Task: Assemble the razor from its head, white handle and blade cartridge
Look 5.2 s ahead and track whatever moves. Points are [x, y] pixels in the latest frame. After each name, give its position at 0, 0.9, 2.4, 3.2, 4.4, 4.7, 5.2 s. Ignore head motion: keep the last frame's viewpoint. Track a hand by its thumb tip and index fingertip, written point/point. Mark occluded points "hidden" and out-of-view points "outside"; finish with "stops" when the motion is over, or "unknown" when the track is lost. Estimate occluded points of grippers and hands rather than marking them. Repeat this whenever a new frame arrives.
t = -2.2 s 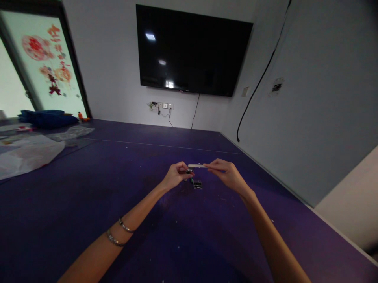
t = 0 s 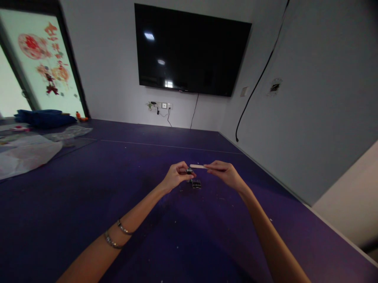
white toothbrush: [207, 167] [204, 168] [201, 182] [202, 184] [199, 187] [194, 192] [197, 187]
left hand: [194, 177]/[187, 173] [195, 179]/[188, 174] [187, 167]/[188, 169] [190, 170]/[190, 172] stops
right hand: [209, 171]/[204, 166] [209, 171]/[201, 166] [198, 178]/[196, 168] [200, 181]/[198, 170] [196, 183]/[197, 170] [192, 185]/[193, 172] [194, 183]/[196, 169]

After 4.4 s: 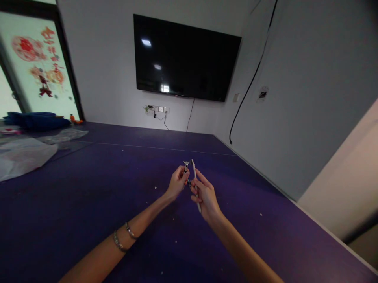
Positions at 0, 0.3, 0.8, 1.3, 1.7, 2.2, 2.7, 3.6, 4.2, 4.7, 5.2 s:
silver and black razor handle: [185, 171] [183, 170] [184, 171] [186, 172] [185, 172] [183, 173] [181, 172] [184, 174] [185, 175] [186, 175] [187, 179]
white toothbrush: [196, 185] [191, 190] [194, 185] [195, 184] [195, 185] [194, 191] [212, 166] [201, 172] stops
left hand: [190, 172]/[189, 173] [189, 171]/[187, 171] [189, 171]/[188, 171] [190, 172]/[190, 171] [189, 171]/[190, 172] [188, 171]/[189, 172] [183, 167]/[186, 170] [188, 171]/[186, 179] [188, 173]/[187, 179] [189, 172]/[188, 180] [189, 171]/[191, 182]
right hand: [193, 181]/[194, 170] [190, 183]/[191, 171] [191, 181]/[193, 169] [191, 182]/[195, 169] [192, 183]/[195, 171] [193, 185]/[194, 173] [215, 157]/[207, 165] [200, 166]/[201, 180] stops

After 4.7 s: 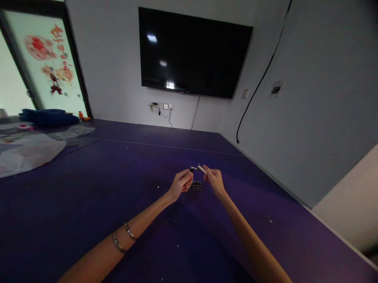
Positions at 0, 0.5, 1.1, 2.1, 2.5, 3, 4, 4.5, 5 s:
left hand: [193, 173]/[191, 181] [193, 171]/[195, 183] [193, 172]/[195, 184] [193, 172]/[194, 182] [189, 170]/[192, 175] [191, 170]/[192, 174] [192, 172]/[194, 174] [192, 171]/[194, 175] [191, 169]/[193, 171]
right hand: [204, 166]/[205, 180] [206, 165]/[204, 179] [207, 168]/[205, 181] [211, 165]/[209, 178] [208, 160]/[201, 170] [202, 162]/[198, 172] [206, 175]/[204, 181] [208, 175]/[205, 179] [206, 170]/[201, 175]

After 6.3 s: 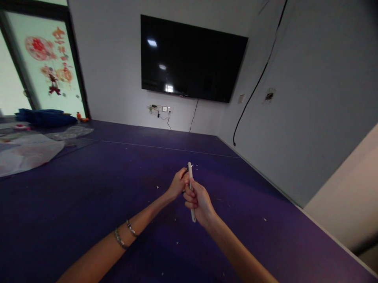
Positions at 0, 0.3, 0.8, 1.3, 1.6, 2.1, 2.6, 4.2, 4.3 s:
silver and black razor handle: [184, 174] [185, 173] [184, 172] [184, 171] [184, 172] [183, 172] [181, 170] [181, 186] [181, 185]
white toothbrush: [192, 191] [192, 190] [189, 192] [191, 190] [193, 192] [193, 193] [196, 184] [194, 175] [194, 176]
left hand: [191, 174]/[189, 178] [190, 174]/[188, 177] [189, 173]/[188, 176] [189, 172]/[187, 176] [191, 170]/[188, 175] [190, 170]/[187, 175] [187, 168]/[185, 173] [183, 181]/[185, 182] [183, 181]/[184, 182]
right hand: [191, 179]/[189, 184] [190, 179]/[189, 185] [189, 178]/[186, 184] [189, 177]/[188, 183] [192, 178]/[190, 185] [191, 180]/[191, 186] [194, 173]/[191, 176] [187, 172]/[191, 179] [187, 172]/[191, 180]

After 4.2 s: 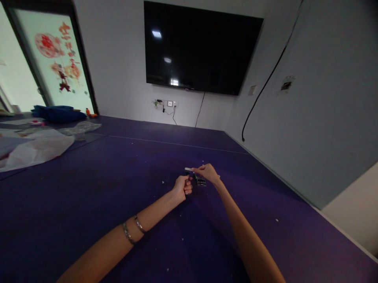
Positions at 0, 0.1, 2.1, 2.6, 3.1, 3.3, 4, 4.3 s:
silver and black razor handle: [187, 182] [187, 181] [186, 182] [186, 178] [184, 172] stops
white toothbrush: [200, 171] [200, 172] [200, 172] [204, 167] [198, 181] [193, 186] [193, 193] [194, 192]
left hand: [189, 177]/[190, 178] [188, 177]/[190, 178] [188, 177]/[190, 179] [189, 171]/[191, 175] [187, 163]/[188, 167] stops
right hand: [192, 168]/[197, 175] [192, 168]/[197, 176] [192, 169]/[197, 174] [200, 167]/[201, 172] [196, 171]/[198, 176] [193, 178]/[195, 180] [191, 179]/[195, 184] [202, 175]/[203, 177]

